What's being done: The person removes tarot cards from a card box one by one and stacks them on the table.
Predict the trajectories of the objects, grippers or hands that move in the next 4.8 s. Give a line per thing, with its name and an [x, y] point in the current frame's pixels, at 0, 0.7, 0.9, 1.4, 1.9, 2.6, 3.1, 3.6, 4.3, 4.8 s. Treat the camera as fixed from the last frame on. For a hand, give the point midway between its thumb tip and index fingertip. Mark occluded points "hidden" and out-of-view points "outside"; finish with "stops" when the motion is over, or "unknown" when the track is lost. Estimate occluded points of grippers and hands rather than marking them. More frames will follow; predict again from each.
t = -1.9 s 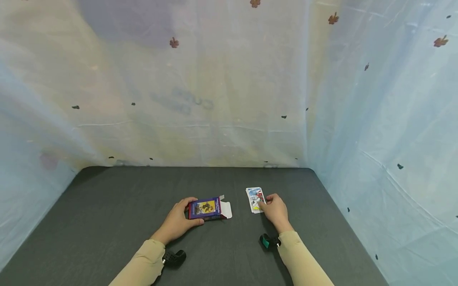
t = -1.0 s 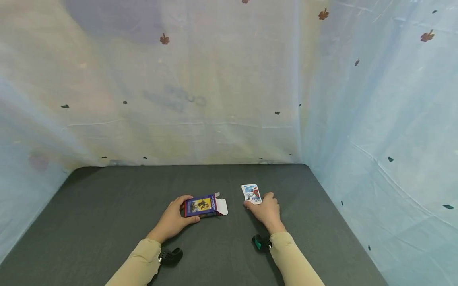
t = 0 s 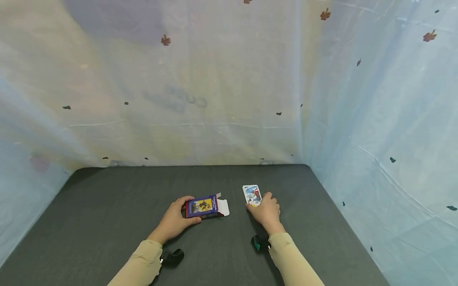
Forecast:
right hand: [253, 202] [252, 197] [242, 196] [223, 202] [219, 207] [215, 209] [216, 210] [216, 209] [221, 205] [225, 200]

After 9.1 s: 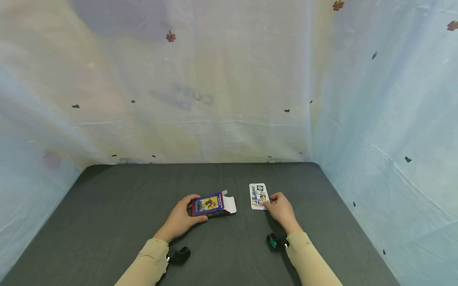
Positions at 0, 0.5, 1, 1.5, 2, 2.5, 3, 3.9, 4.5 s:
right hand: [266, 202] [267, 198] [258, 192] [257, 192] [259, 197] [258, 197] [254, 192] [225, 199] [222, 205]

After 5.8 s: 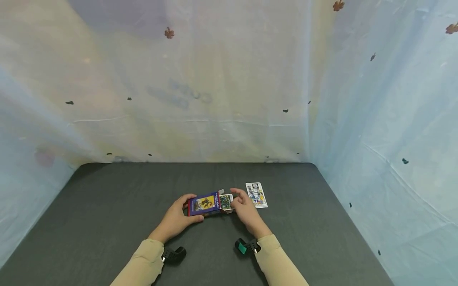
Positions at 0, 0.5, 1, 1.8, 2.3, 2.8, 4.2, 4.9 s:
tarot card with yellow and dark green picture: [226, 202] [227, 202] [227, 203] [234, 203] [234, 207] [233, 210] [256, 191] [257, 192]
right hand: [228, 197] [230, 198] [226, 197] [238, 198] [235, 205] [235, 208] [260, 189] [262, 192]

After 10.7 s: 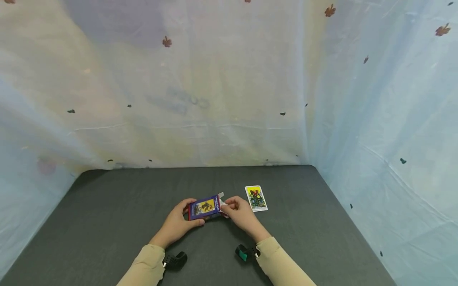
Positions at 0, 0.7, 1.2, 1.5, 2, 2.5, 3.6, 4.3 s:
tarot card with yellow and red picture: hidden hidden hidden hidden [226, 205] [229, 206] [231, 207] [237, 201]
right hand: [220, 206] [218, 211] [219, 211] [219, 211] [227, 206] [235, 201] [232, 203] [241, 202]

